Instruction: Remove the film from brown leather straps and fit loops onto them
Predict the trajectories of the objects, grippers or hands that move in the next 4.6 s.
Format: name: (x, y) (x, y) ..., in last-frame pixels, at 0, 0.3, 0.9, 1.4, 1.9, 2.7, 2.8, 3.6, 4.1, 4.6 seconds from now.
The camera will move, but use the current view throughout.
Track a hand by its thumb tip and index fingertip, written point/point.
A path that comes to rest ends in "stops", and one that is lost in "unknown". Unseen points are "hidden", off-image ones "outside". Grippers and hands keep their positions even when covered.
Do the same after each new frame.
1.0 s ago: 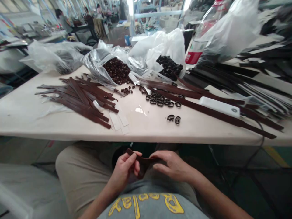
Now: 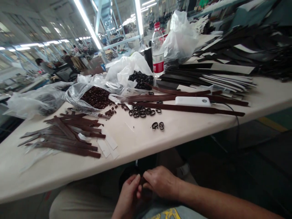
brown leather strap with plastic wrap: (143, 181) (144, 180) (155, 173) (157, 168) (144, 157) (136, 164) (137, 165) (139, 171) (141, 177) (139, 173)
small brown loop: hidden hidden hidden (113, 107) (126, 150) (132, 163) (132, 164) (135, 168) (138, 174) (131, 172)
left hand: (141, 174)/(140, 186) (144, 174)/(141, 184) (112, 119)/(113, 118) (114, 108)/(115, 107) (125, 150)/(124, 144) (129, 163)/(131, 159) (130, 163)/(132, 160) (137, 173)/(138, 161) (140, 181)/(142, 171) (130, 172)/(133, 167)
right hand: (144, 185)/(148, 182) (146, 185)/(150, 185) (155, 172)/(155, 178) (157, 171)/(156, 174) (143, 158)/(148, 165) (135, 167)/(142, 170) (135, 168)/(142, 170) (137, 173)/(139, 179) (139, 181)/(146, 190) (142, 178)/(146, 181)

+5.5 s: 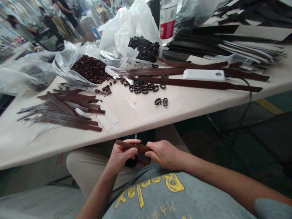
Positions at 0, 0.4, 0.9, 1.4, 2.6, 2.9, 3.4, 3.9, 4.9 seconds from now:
brown leather strap with plastic wrap: (142, 148) (136, 150) (134, 147) (164, 134) (159, 159) (168, 148) (145, 151) (144, 152) (153, 148)
small brown loop: (136, 147) (141, 151) (141, 148) (181, 113) hidden hidden hidden hidden hidden
left hand: (136, 148)/(138, 141) (140, 154)/(143, 146) (139, 151)/(141, 141) (161, 149)/(161, 143) (136, 161)/(139, 158) (124, 154)/(128, 148) (142, 149)/(143, 136) (141, 149)/(144, 139) (102, 103)/(105, 101)
right hand: (146, 153)/(149, 154) (138, 156)/(132, 154) (138, 154)/(136, 154) (175, 121)/(164, 131) (165, 165)/(169, 165) (175, 151)/(179, 154) (147, 150)/(150, 150) (143, 155)/(148, 154) (155, 149)/(153, 154)

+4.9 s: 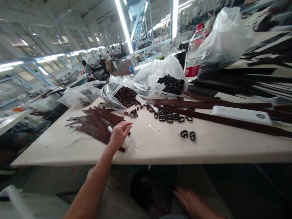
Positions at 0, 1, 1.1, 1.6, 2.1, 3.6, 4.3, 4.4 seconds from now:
brown leather strap with plastic wrap: (175, 191) (177, 185) (176, 177) (166, 169) (167, 173) (165, 178) (163, 182) (163, 184)
small brown loop: hidden (137, 130) (146, 145) (160, 167) (166, 171) (163, 175) (159, 175) (159, 178)
left hand: (131, 126)/(132, 124) (137, 128)/(139, 126) (146, 143)/(147, 141) (161, 165)/(160, 162) (164, 173)/(163, 167) (163, 179)/(162, 173) (158, 178)/(156, 170) (159, 182)/(157, 173)
right hand: (178, 193)/(174, 200) (177, 186)/(180, 198) (176, 180)/(179, 191) (166, 171)/(170, 179) (164, 177)/(169, 181) (161, 182)/(165, 192) (162, 188)/(168, 191) (162, 191)/(168, 194)

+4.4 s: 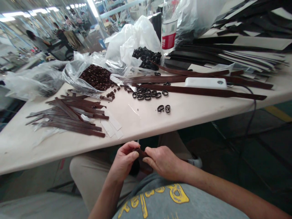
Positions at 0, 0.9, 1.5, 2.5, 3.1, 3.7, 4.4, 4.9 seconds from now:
brown leather strap with plastic wrap: (143, 154) (141, 154) (142, 155) (142, 155) (137, 152) (138, 149) (146, 150) (142, 150)
small brown loop: (138, 150) (141, 153) (136, 152) (137, 151) (144, 152) (147, 148) (157, 150) (150, 151)
left hand: (137, 153)/(136, 147) (140, 157)/(139, 153) (133, 153)/(132, 149) (136, 155)/(134, 148) (141, 156)/(141, 148) (121, 150)/(123, 145) (127, 145)/(128, 139) (141, 153)/(144, 147)
right hand: (142, 159)/(148, 160) (140, 160)/(145, 162) (144, 161)/(148, 160) (144, 161)/(150, 161) (143, 157)/(147, 158) (146, 151)/(151, 152) (157, 156)/(161, 157) (149, 157)/(154, 159)

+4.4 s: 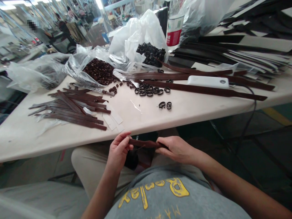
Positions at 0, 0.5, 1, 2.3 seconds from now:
brown leather strap with plastic wrap: (147, 144) (143, 143) (140, 143) (144, 146)
small brown loop: (157, 145) (150, 145) (147, 146) hidden
left hand: (129, 137)/(129, 133) (142, 146)/(145, 141) (135, 143)/(137, 138) (138, 144)/(140, 140)
right hand: (157, 150)/(161, 151) (149, 150)/(154, 153) (147, 149)/(150, 154) (149, 154)/(148, 151)

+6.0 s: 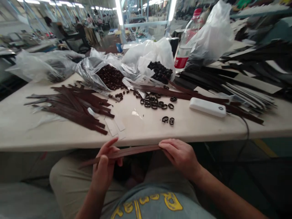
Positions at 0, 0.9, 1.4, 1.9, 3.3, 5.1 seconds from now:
long brown leather strap: (157, 147) (142, 156) (140, 161) (146, 164) (147, 160) hidden
left hand: (107, 153)/(116, 140) (130, 155)/(131, 157) (140, 157)/(139, 164) (146, 162)/(143, 169) (145, 144)/(148, 142) (142, 120)/(142, 122)
right hand: (163, 147)/(159, 147) (142, 160)/(141, 153) (138, 161)/(139, 158) (142, 165)/(147, 167) (149, 160)/(146, 163) unknown

